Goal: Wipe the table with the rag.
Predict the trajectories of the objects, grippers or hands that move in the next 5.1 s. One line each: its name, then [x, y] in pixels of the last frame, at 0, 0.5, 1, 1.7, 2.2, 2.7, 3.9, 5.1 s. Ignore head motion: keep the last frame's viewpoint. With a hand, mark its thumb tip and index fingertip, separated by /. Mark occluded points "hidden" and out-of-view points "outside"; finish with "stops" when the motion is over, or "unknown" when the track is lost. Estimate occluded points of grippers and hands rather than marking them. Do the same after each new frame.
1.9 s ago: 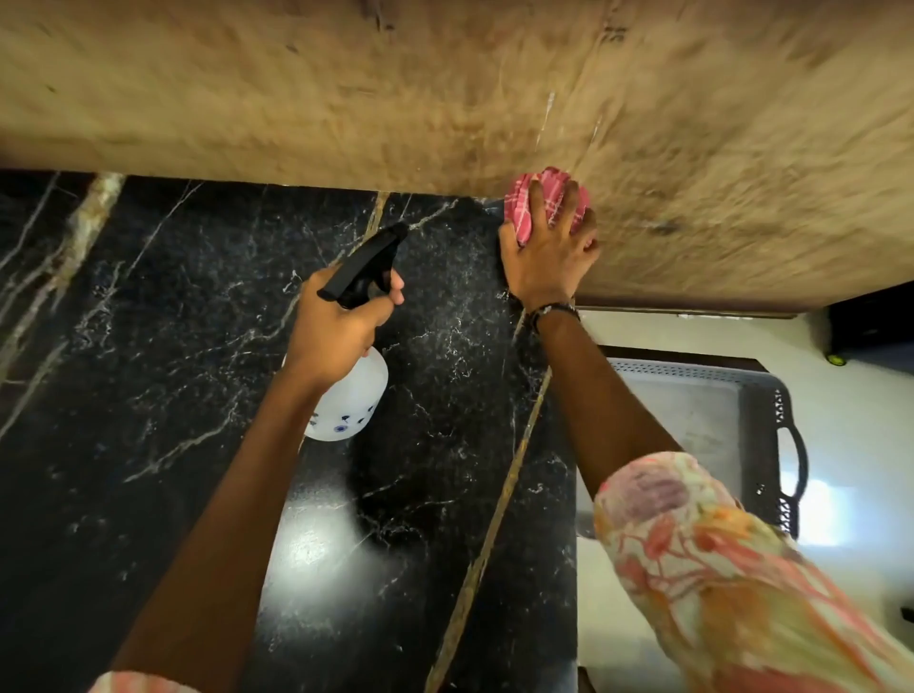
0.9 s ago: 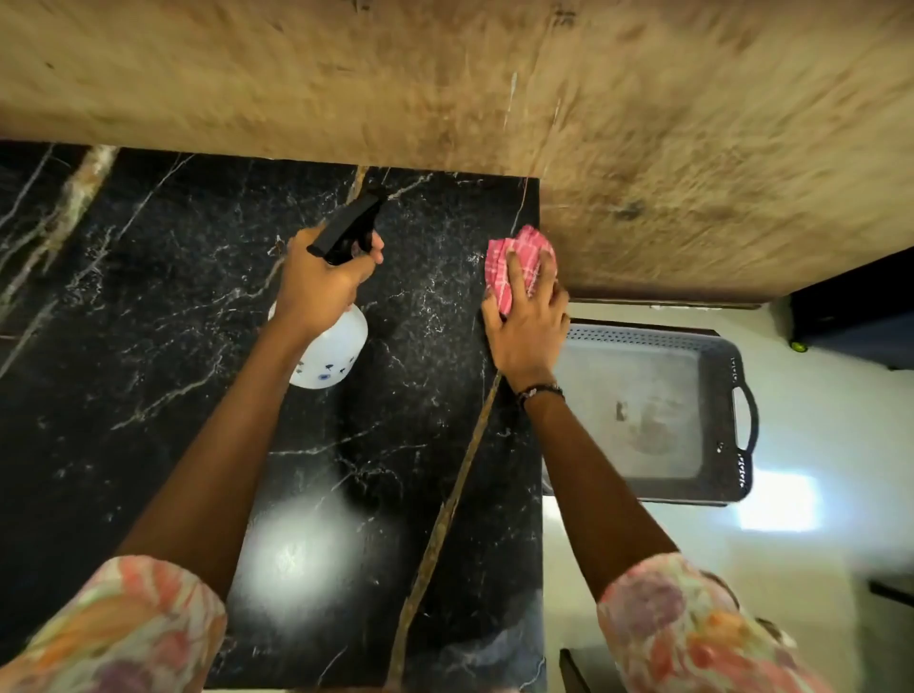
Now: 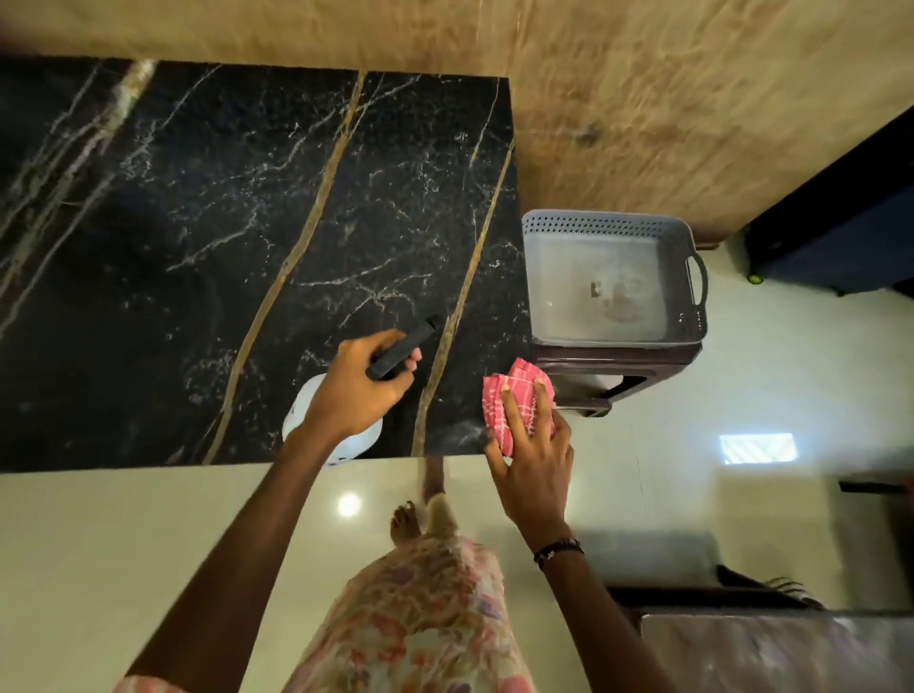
white spray bottle with black trigger: [346, 409] [328, 522] [287, 570] [238, 588] [41, 645] outside outside outside
pink checked rag: [518, 404] [514, 366] [447, 421] [451, 425] [152, 435] outside outside outside
left hand: [408, 373]/[417, 360] [378, 461]/[389, 450] [329, 509]/[338, 498] [250, 516]/[260, 495] [40, 579]/[52, 541] outside outside outside
right hand: [490, 438]/[511, 396] [489, 394]/[511, 359] [443, 467]/[423, 426] [468, 469]/[423, 437] [171, 485]/[123, 451] outside outside outside

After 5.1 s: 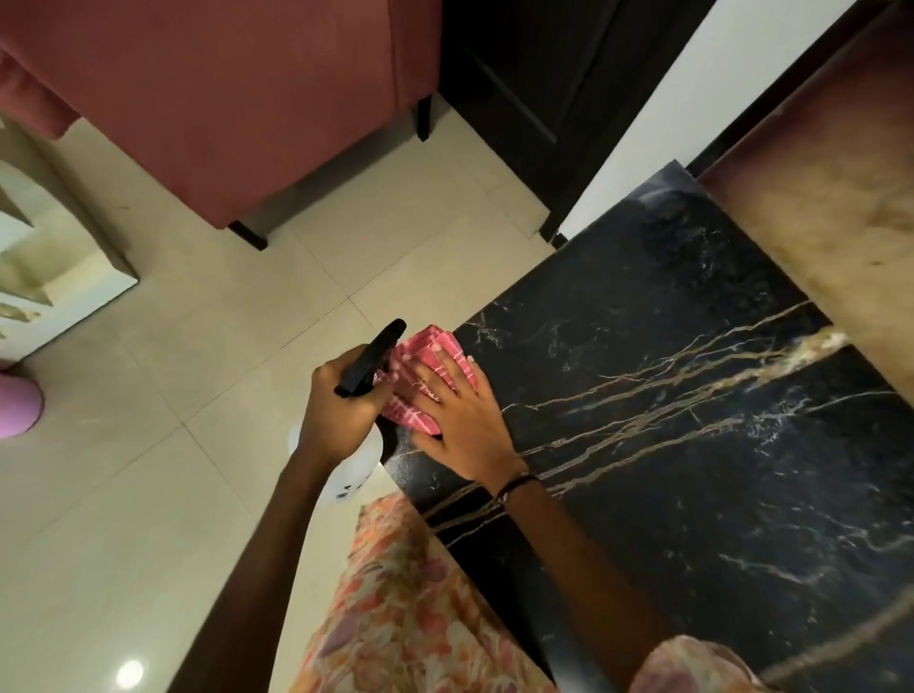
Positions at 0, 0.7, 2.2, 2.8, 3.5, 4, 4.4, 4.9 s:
white spray bottle with black trigger: [347, 439] [450, 304] [541, 259] [538, 266] [492, 446] [447, 580] [390, 572] [318, 473]
pink checked rag: [426, 377] [565, 269] [685, 182] [738, 354] [795, 596] [597, 511] [560, 584] [430, 425]
left hand: [390, 381]/[399, 362] [509, 257]/[511, 257] [598, 226]/[613, 218] [604, 227]/[613, 225] [551, 419]/[576, 421] [504, 530]/[534, 546] [446, 527]/[473, 542] [372, 436]/[400, 431]
right hand: [408, 428]/[401, 381] [534, 289]/[556, 252] [655, 189]/[690, 163] [691, 329]/[751, 334] [741, 576]/[802, 584] [549, 527]/[590, 495] [525, 633]/[550, 582] [379, 478]/[398, 427]

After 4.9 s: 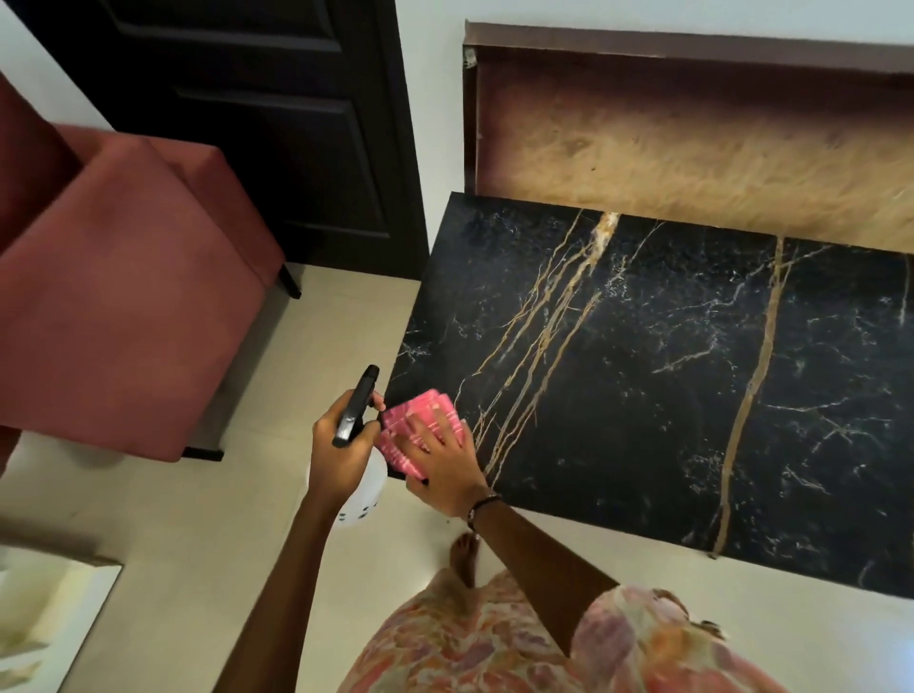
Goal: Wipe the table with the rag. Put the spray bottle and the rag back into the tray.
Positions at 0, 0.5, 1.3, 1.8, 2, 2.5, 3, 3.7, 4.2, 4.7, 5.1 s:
white spray bottle with black trigger: [354, 469] [415, 446] [445, 430] [447, 432] [446, 432] [528, 413] [791, 464] outside outside outside outside
pink checked rag: [420, 432] [554, 440] [521, 450] stops
left hand: [372, 426]/[385, 406] [429, 404]/[439, 383] [464, 412]/[447, 384] [456, 434]/[436, 406] [457, 426]/[434, 404] [542, 396]/[508, 385] [861, 447]/[801, 418] outside outside outside outside
right hand: [410, 487]/[399, 447] [519, 461]/[541, 434] [483, 489]/[499, 440] [441, 448]/[452, 407] [447, 447]/[451, 404] [505, 451]/[539, 389] [740, 502]/[801, 421] outside outside outside outside

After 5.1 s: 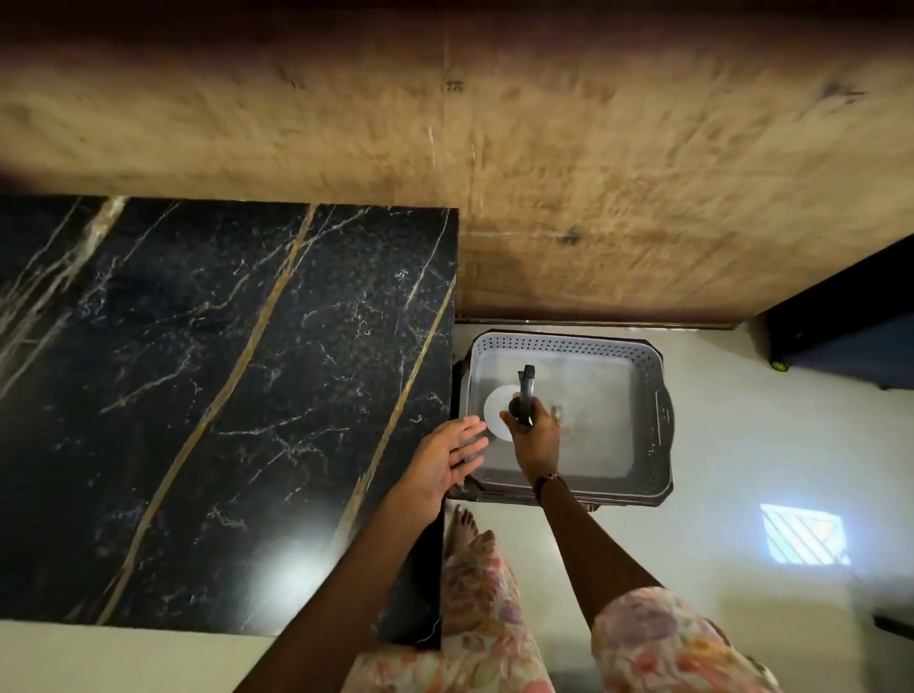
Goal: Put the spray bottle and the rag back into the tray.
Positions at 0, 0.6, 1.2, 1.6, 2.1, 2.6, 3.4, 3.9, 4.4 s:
pink checked rag: outside outside outside outside outside [81, 486] [588, 444] [584, 418] [579, 420]
left hand: [469, 419]/[482, 419] [403, 429]/[425, 427] outside/[12, 524] outside outside outside/[14, 490] [518, 460]/[515, 448] [546, 437]/[536, 394] [535, 434]/[535, 389]
right hand: [503, 417]/[517, 404] [513, 419]/[506, 406] [92, 503]/[64, 512] outside outside [29, 491]/[53, 471] [597, 467]/[607, 443] [590, 421]/[598, 408] [608, 437]/[612, 425]

